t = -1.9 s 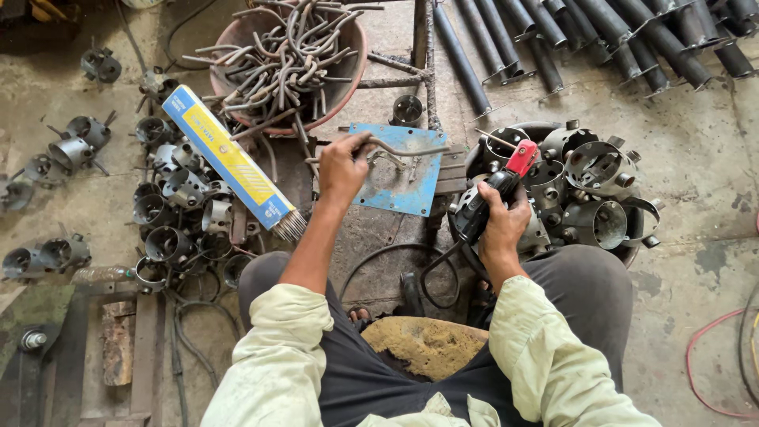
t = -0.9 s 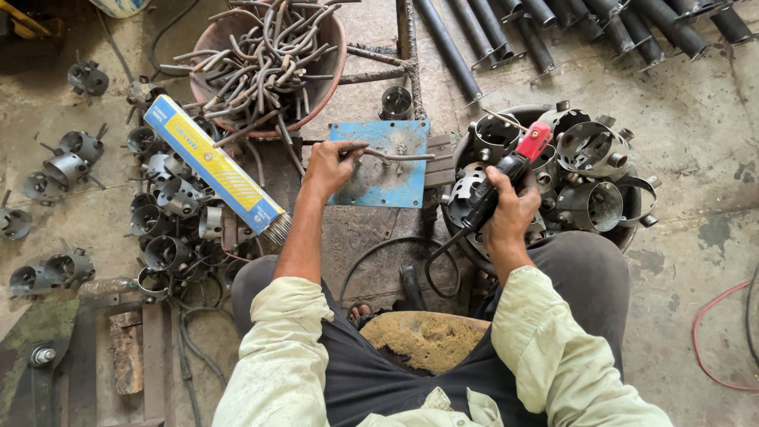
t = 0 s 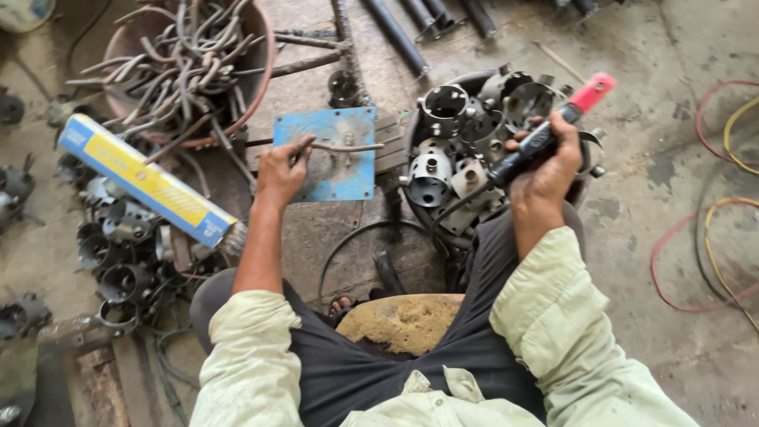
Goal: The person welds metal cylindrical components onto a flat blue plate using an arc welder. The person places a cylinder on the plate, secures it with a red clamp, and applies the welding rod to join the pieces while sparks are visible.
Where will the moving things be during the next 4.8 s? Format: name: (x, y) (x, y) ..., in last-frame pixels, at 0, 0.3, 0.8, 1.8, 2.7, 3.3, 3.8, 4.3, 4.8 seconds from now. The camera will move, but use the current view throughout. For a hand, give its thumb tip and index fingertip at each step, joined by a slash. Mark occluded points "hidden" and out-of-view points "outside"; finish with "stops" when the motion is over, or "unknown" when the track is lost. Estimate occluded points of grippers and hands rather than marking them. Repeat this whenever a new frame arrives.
red and black electrode holder: (548, 133) (550, 131) (544, 131) (538, 134) (501, 131) (500, 135) (487, 139) (463, 147) (430, 164)
bent metal rod: (332, 148) (335, 143) (357, 146) stops
perforated metal cylinder: (428, 178) (428, 178) (438, 170) (367, 154) (316, 135) (336, 142) (325, 139) stops
left hand: (310, 147)/(313, 132) (324, 153)/(322, 120) (447, 194)/(453, 145) (358, 182)/(347, 160) (315, 125)/(298, 116) (334, 95)/(293, 94) (340, 159)/(307, 102) (348, 158)/(309, 106) (336, 167)/(330, 130)
right hand: (564, 117)/(554, 116) (567, 114)/(554, 114) (558, 115)/(541, 118) (557, 119)/(543, 114) (511, 116)/(503, 115) (508, 122)/(496, 123) (493, 129)/(484, 130) (465, 137)/(458, 139) (420, 164)/(427, 153)

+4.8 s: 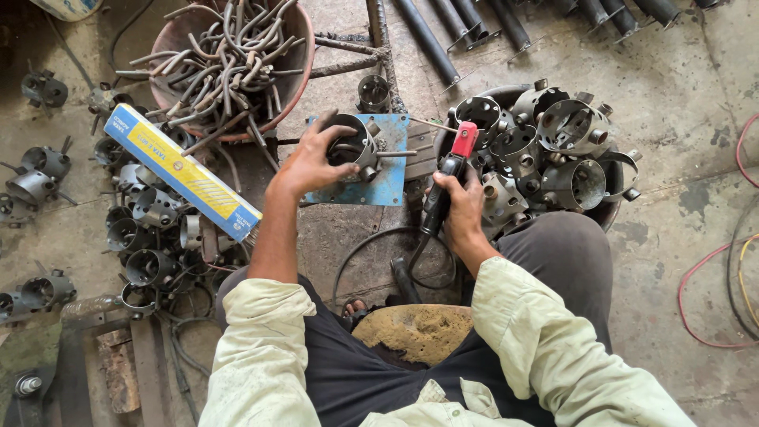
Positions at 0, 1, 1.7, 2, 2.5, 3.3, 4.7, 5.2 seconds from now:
red and black electrode holder: (449, 176) (425, 182) (409, 189) (405, 190) stops
left hand: (355, 173)/(352, 135) (350, 169)/(327, 108) (351, 164)/(325, 108) (354, 164)/(321, 105) stops
right hand: (439, 175)/(447, 164) (400, 199)/(432, 169) (385, 211)/(415, 174) (383, 212)/(412, 174) stops

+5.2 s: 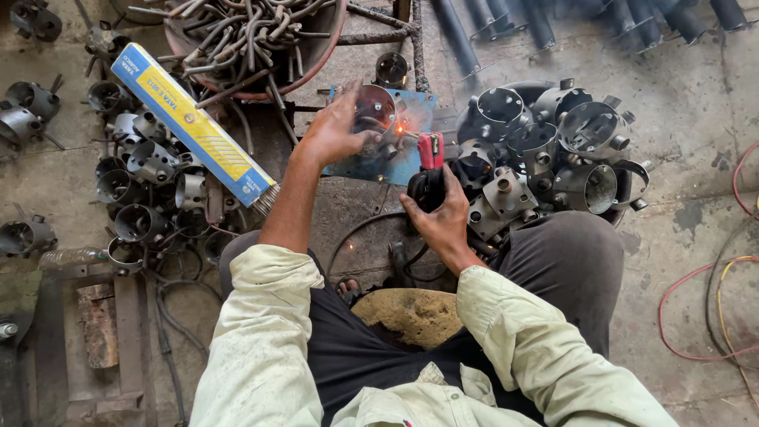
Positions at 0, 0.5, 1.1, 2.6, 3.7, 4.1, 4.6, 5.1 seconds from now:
red and black electrode holder: (428, 176) (428, 179) (425, 180) (425, 180) (489, 158) (469, 158) (463, 150) (465, 151)
left hand: (381, 144)/(354, 74) (374, 140)/(357, 74) (372, 136)/(356, 75) (375, 140)/(354, 79) (380, 156)/(371, 79) (382, 160)/(367, 83) (385, 159)/(365, 85) (389, 159)/(362, 84)
right hand: (403, 195)/(439, 161) (403, 196)/(436, 160) (397, 199)/(421, 170) (400, 194)/(428, 166) (480, 153)/(486, 146) (457, 160)/(465, 144) (455, 154)/(455, 134) (447, 159)/(461, 132)

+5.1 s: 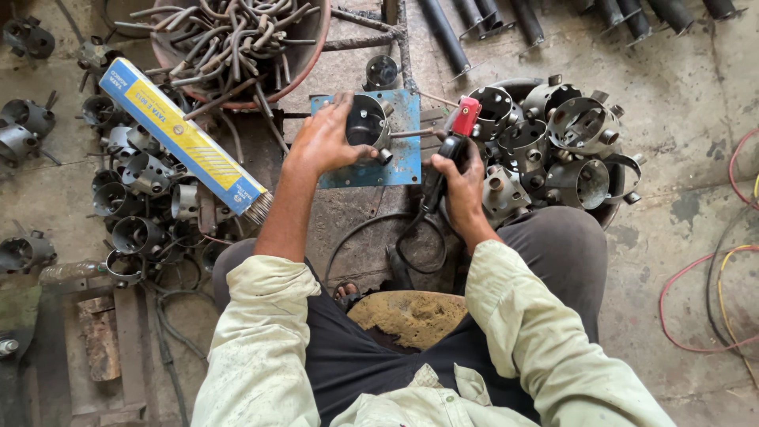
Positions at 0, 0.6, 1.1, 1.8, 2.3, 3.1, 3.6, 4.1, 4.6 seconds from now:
red and black electrode holder: (452, 151) (423, 171) (420, 172) stops
left hand: (377, 162)/(346, 89) (375, 161)/(341, 89) (377, 157)/(348, 90) (377, 154)/(346, 91) (380, 151)/(351, 89) (374, 153)/(347, 92) (373, 156)/(337, 85) (375, 152)/(344, 87) (374, 141)/(345, 86)
right hand: (433, 159)/(447, 132) (398, 191)/(435, 157) (397, 192)/(423, 159) (396, 192)/(420, 161) (394, 190)/(423, 159) (394, 190)/(427, 157) (391, 191)/(422, 161) (389, 191)/(416, 163) (391, 190)/(419, 157)

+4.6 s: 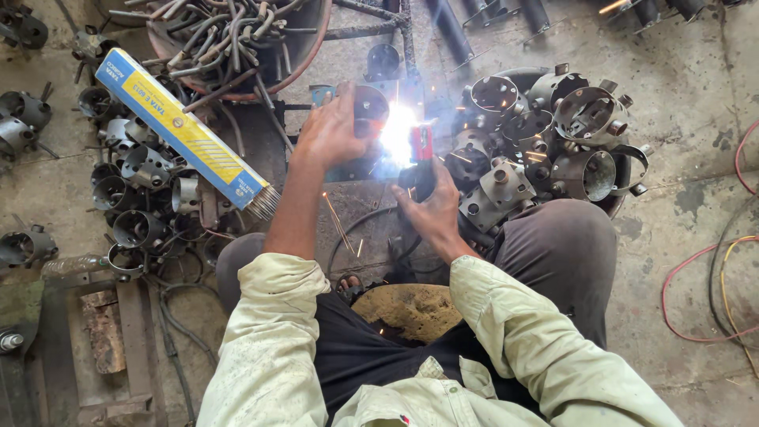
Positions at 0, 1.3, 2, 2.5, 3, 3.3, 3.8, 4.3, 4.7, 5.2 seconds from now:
red and black electrode holder: (419, 167) (419, 165) (432, 156) (552, 149) (536, 138) (529, 129) (530, 140) (529, 143) (517, 144) (516, 146)
blue square plate: (366, 132) (366, 132) (366, 132) (378, 135) (371, 131) (386, 132) stops
bent metal rod: (400, 127) (400, 127) (399, 125) (399, 123) (388, 111) (389, 112) hidden hidden hidden hidden
perforated metal cylinder: (365, 117) (365, 118) (364, 120) (372, 121) (371, 110) (372, 111) (118, 78) (90, 99) stops
bent metal rod: (272, 111) (272, 111) (272, 111) (272, 111) (272, 111) (272, 111) (272, 111) (272, 111) (281, 109) (236, 80)
left hand: (377, 136)/(347, 80) (375, 154)/(343, 81) (381, 151)/(343, 83) (354, 99)/(315, 72) (391, 152)/(347, 75) (395, 146)/(349, 87) (75, 107)/(68, 99) (124, 68)/(130, 67) (295, 98)/(278, 107) (260, 107)/(251, 103)
right hand: (395, 187)/(423, 153) (395, 184)/(428, 151) (411, 174)/(430, 151) (583, 133)/(551, 128) (565, 126)/(531, 127) (557, 119)/(519, 115) (554, 126)/(519, 123) (554, 129)/(520, 126) (539, 131)/(511, 128) (533, 132)/(509, 128)

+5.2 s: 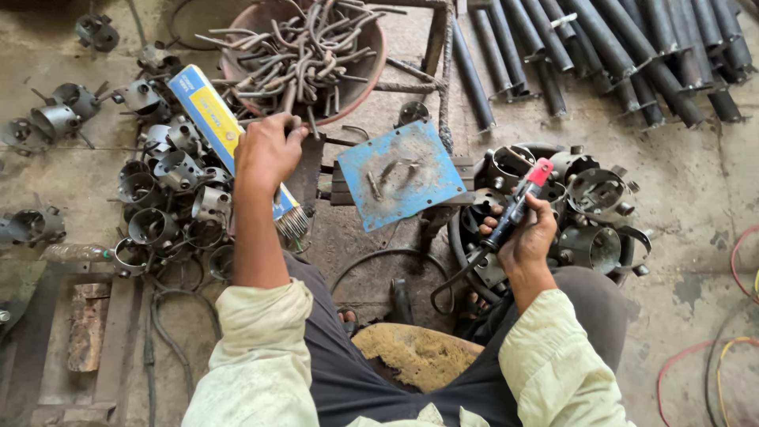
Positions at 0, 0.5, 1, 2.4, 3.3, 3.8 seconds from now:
red and black electrode holder: (517, 205) (520, 206) (544, 201) (628, 213) (562, 199) (549, 198)
bent metal rod: (291, 104) (423, 164) (421, 161) hidden (430, 156) (430, 156)
perforated metal cylinder: hidden hidden hidden (469, 195) (401, 178) (395, 170)
left hand: (302, 130)/(294, 126) (394, 164)/(399, 153) (389, 171)/(406, 152) (452, 177)/(447, 151) (412, 152)/(425, 150) (409, 145)/(420, 138)
right hand: (533, 195)/(513, 190) (536, 197)/(518, 191) (559, 195)/(539, 187) (653, 210)/(623, 194) (586, 193)/(557, 181) (571, 192)/(541, 180)

